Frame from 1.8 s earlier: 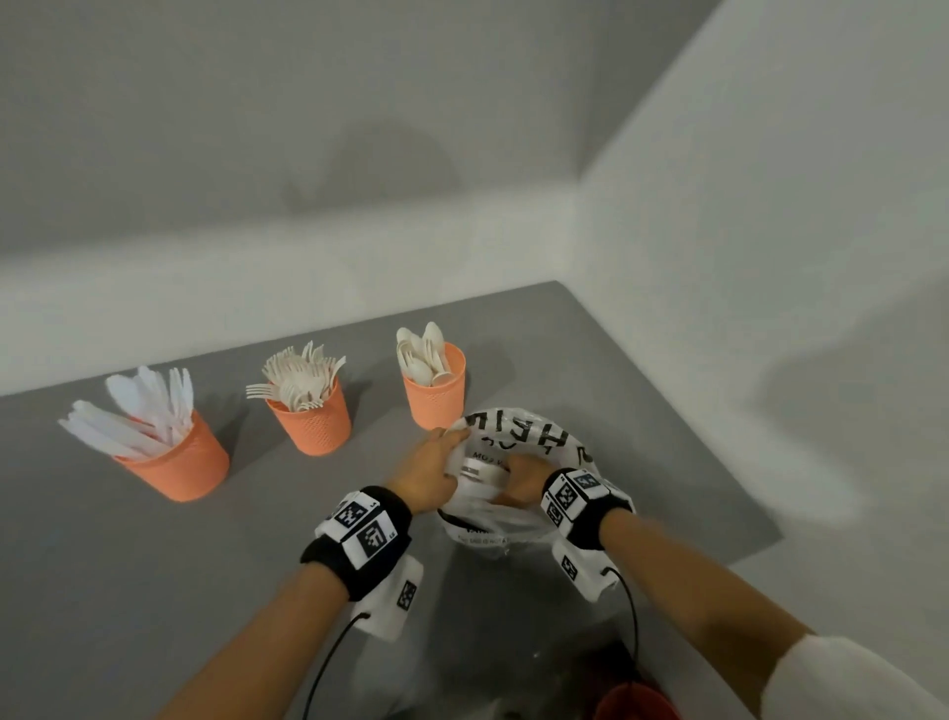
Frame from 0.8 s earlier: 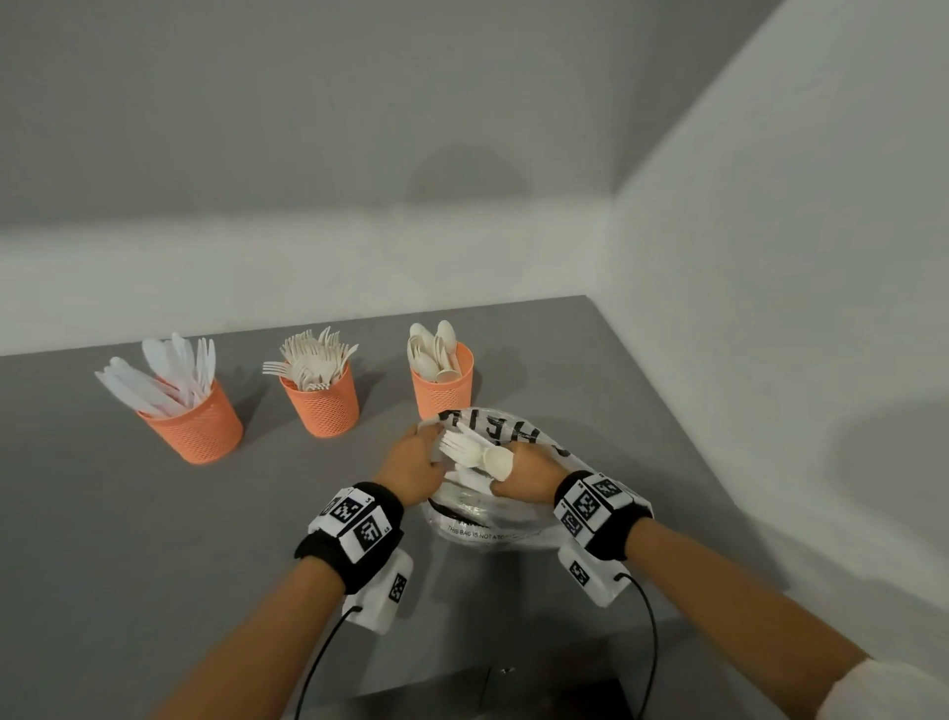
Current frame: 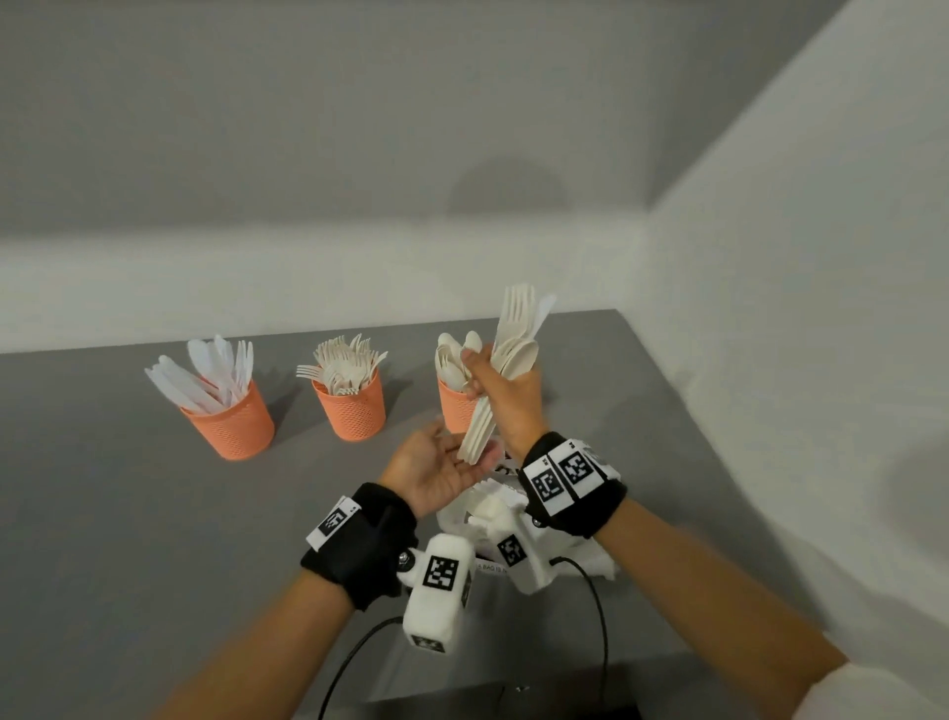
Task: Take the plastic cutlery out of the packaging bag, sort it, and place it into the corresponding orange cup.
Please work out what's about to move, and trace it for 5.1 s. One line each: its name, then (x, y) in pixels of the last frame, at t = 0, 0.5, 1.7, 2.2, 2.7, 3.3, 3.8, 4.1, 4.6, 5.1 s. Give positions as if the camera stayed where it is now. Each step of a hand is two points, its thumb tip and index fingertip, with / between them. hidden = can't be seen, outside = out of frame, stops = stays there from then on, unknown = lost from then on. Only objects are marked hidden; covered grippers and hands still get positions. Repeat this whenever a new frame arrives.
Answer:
bunch of white plastic cutlery: (501, 371) (463, 407) (359, 406) (351, 425) (347, 430) (346, 425) (340, 430) (345, 422) (340, 414) (347, 407)
few white plastic knives: hidden hidden hidden hidden hidden (296, 433) (284, 424) (184, 376) (196, 347) (219, 354)
left hand: (446, 415)/(489, 432) (484, 390)/(495, 392) (350, 358)/(346, 372) (325, 383)/(333, 399) (311, 380)/(336, 402) (330, 394)/(331, 409) (288, 391)/(289, 408) (181, 331)/(191, 345) (206, 323)/(199, 321) (222, 322)/(233, 325)
right hand: (466, 352)/(480, 372) (434, 432)/(447, 447) (324, 419)/(333, 424) (333, 409)/(322, 433) (331, 413)/(317, 445) (319, 425)/(309, 439) (314, 433)/(311, 443) (325, 415)/(323, 437) (333, 393)/(322, 418) (329, 398)/(328, 410)

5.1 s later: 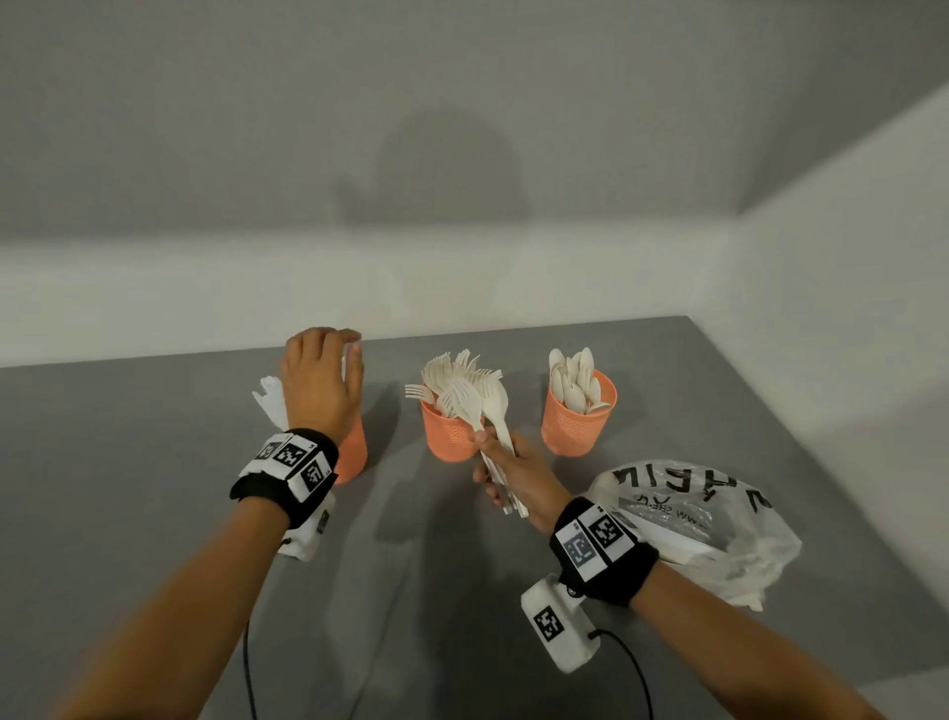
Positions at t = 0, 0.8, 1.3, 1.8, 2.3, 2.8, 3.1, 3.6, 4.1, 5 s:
bunch of white plastic cutlery: (494, 438) (540, 448) (560, 455) (544, 456) (548, 453) (648, 373) (661, 332) (624, 352) (595, 368) hidden
few white plastic forks: hidden (452, 445) (474, 446) (499, 455) (507, 452) (440, 410) (382, 325) (429, 340) (439, 353) hidden
left hand: (352, 345)/(353, 346) (432, 405)/(453, 402) (465, 412)/(482, 415) (502, 417)/(522, 443) (557, 419)/(540, 446) (466, 362)/(470, 400) (390, 286)/(403, 317) (425, 312)/(447, 335) (446, 338)/(436, 325) (494, 383)/(453, 346)
right hand: (475, 428)/(472, 441) (528, 443)/(513, 448) (540, 460)/(526, 467) (541, 456)/(526, 473) (536, 458)/(529, 451) (626, 366)/(620, 341) (658, 321)/(660, 292) (617, 354)/(621, 332) (606, 357)/(595, 344) (560, 362)/(571, 343)

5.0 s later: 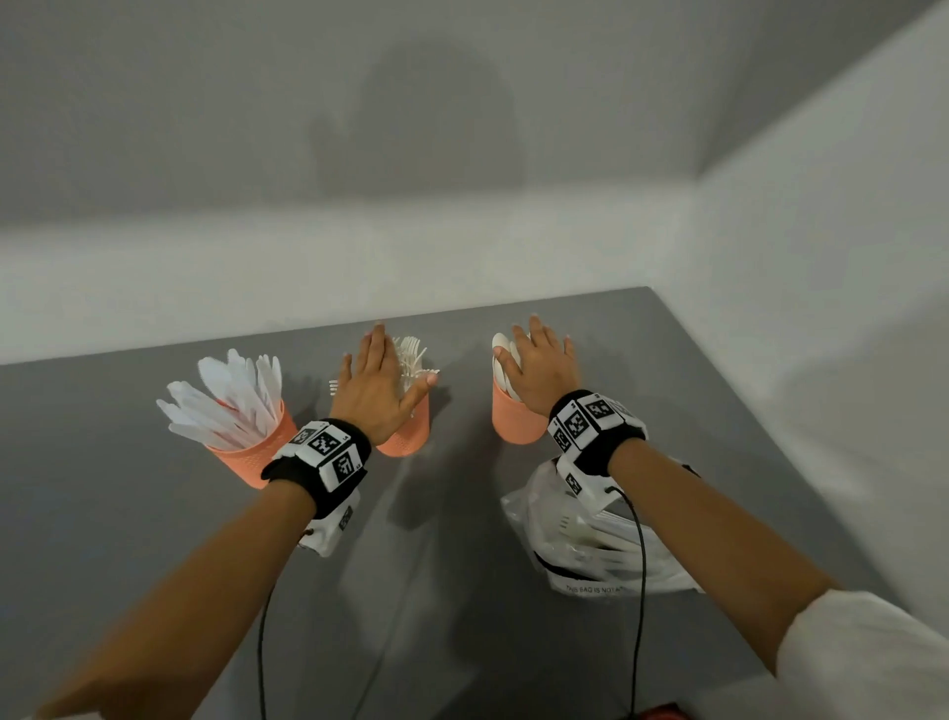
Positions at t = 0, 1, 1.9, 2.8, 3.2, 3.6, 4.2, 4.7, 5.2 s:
white plastic bag with black lettering: (599, 537) (619, 537) (625, 542) (643, 572) stops
bunch of white plastic cutlery: hidden (589, 534) (594, 521) (615, 425) (488, 398) (429, 417) (365, 479) (380, 491) (387, 481)
left hand: (428, 376)/(386, 337) (570, 510)/(570, 495) (556, 494)/(556, 476) (525, 449)/(539, 448) (419, 453)/(466, 468) (391, 464)/(425, 479) (382, 441)/(384, 448) (347, 424)/(355, 433) (339, 420)/(342, 435)
right hand: (502, 349)/(516, 327) (598, 562)/(590, 511) (591, 547)/(597, 505) (574, 419)/(589, 416) (446, 394)/(464, 383) (389, 436)/(389, 426) (351, 512)/(339, 500) (324, 531)/(357, 541) (358, 489)/(335, 492)

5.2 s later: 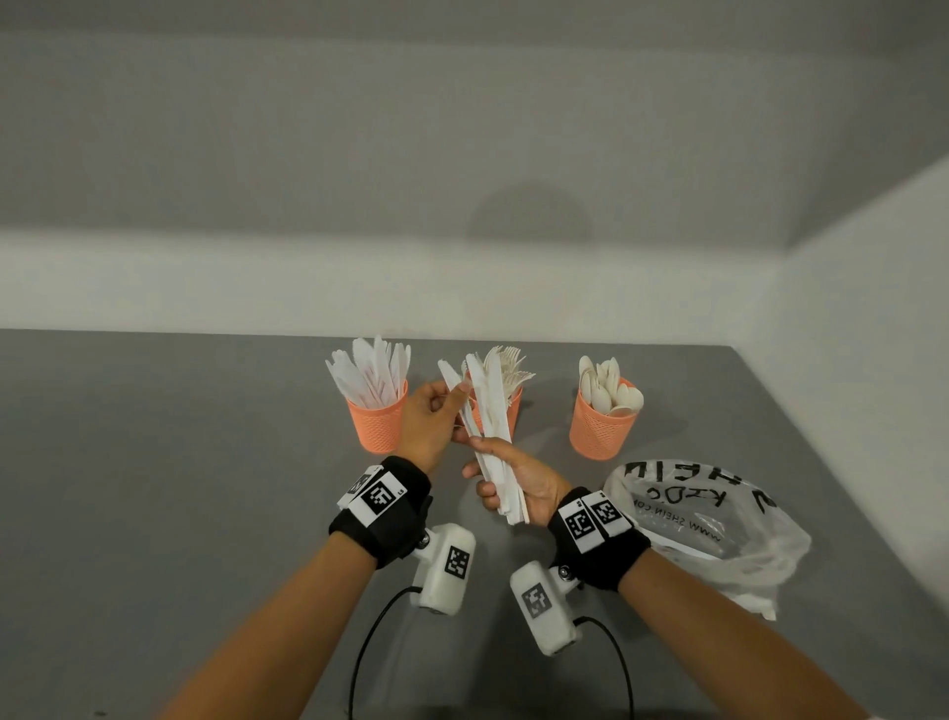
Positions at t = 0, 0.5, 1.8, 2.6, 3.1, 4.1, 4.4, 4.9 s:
bunch of white plastic cutlery: (492, 438) (504, 448) (503, 436) (487, 433) (491, 418) (494, 406) (499, 406) (517, 419)
few white plastic knives: hidden (421, 421) (450, 443) (436, 429) (378, 368) (384, 361) hidden hidden
left hand: (464, 384)/(465, 396) (435, 381)/(436, 396) (483, 407)/(482, 422) (449, 388)/(457, 412) (371, 334)/(387, 351) (398, 338)/(396, 348) (411, 342)/(395, 333) (506, 384)/(506, 404)
right hand: (469, 440)/(453, 438) (477, 445)/(473, 464) (482, 428)/(477, 429) (471, 419)/(462, 429) (472, 409)/(469, 421) (478, 390)/(467, 403) (486, 390)/(469, 403) (505, 394)/(485, 417)

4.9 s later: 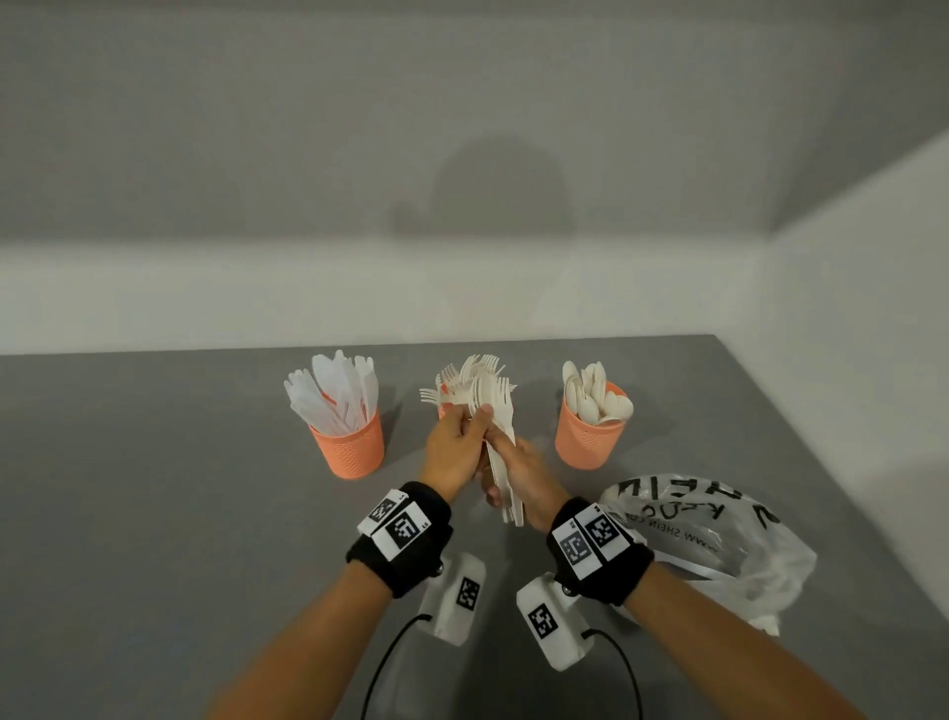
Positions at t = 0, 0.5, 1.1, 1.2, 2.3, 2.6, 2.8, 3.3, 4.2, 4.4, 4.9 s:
bunch of white plastic cutlery: (500, 442) (553, 466) (565, 462) (561, 463) (559, 444) (559, 448) (596, 410) (661, 345) (621, 378) (606, 383) hidden
few white plastic forks: hidden (473, 432) (494, 430) (503, 435) (488, 453) (519, 413) (517, 388) (400, 338) (449, 365) (454, 373) hidden
left hand: (486, 404)/(487, 426) (505, 410)/(510, 423) (527, 435)/(526, 430) (537, 438)/(532, 421) (488, 430)/(504, 428) (556, 398)/(557, 414) (546, 362)/(553, 378) (408, 323)/(403, 313) (452, 356)/(450, 361) (450, 360)/(445, 323) (504, 379)/(465, 357)
right hand: (485, 416)/(463, 442) (541, 439)/(507, 447) (549, 458)/(535, 469) (546, 463)/(538, 467) (560, 445)/(546, 463) (549, 432)/(527, 427) (567, 393)/(561, 384) (642, 342)/(654, 326) (609, 371)/(622, 345) (610, 373)/(596, 359) (570, 374)/(605, 351)

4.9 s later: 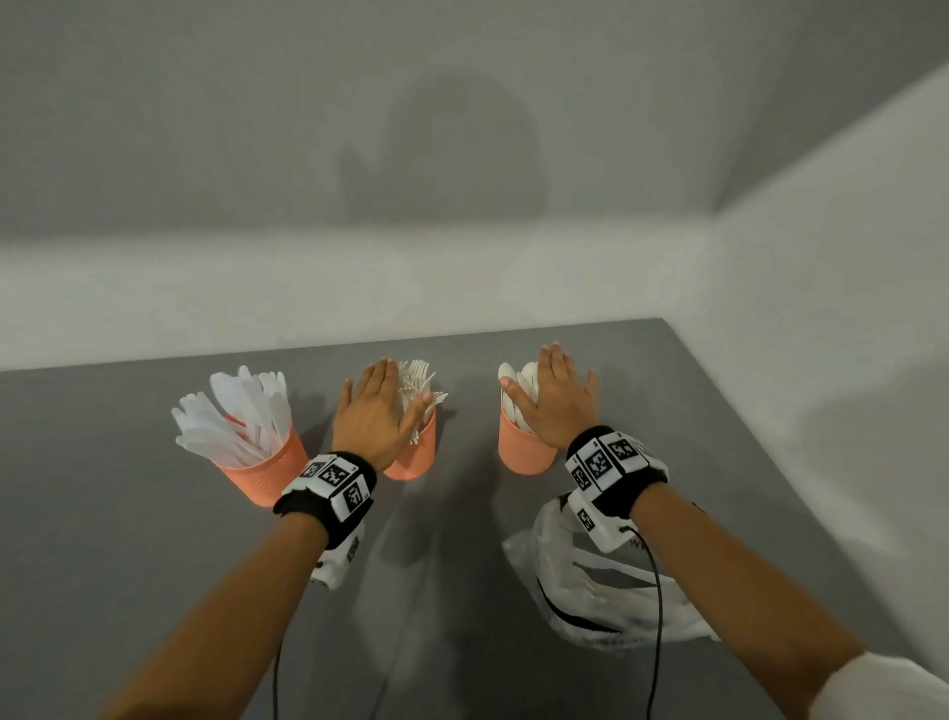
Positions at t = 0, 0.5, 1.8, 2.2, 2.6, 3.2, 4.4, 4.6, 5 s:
white plastic bag with black lettering: (608, 579) (608, 579) (626, 567) (628, 566) (622, 566) (611, 573) (658, 539) stops
bunch of white plastic cutlery: hidden hidden (574, 562) (581, 564) (574, 556) (579, 568) (568, 443) (493, 450) (408, 461)
left hand: (428, 393)/(393, 364) (444, 378)/(424, 333) (557, 547)/(565, 501) (566, 576)/(578, 504) (559, 580)/(569, 507) (533, 547)/(542, 498) (474, 477)/(518, 503) (443, 475)/(486, 486) (429, 472)/(419, 458)
right hand: (507, 379)/(546, 349) (520, 384)/(523, 388) (599, 596)/(596, 562) (600, 586)/(589, 538) (590, 590)/(602, 550) (579, 581)/(574, 543) (526, 406)/(541, 417) (452, 433)/(460, 435) (397, 472)/(401, 449)

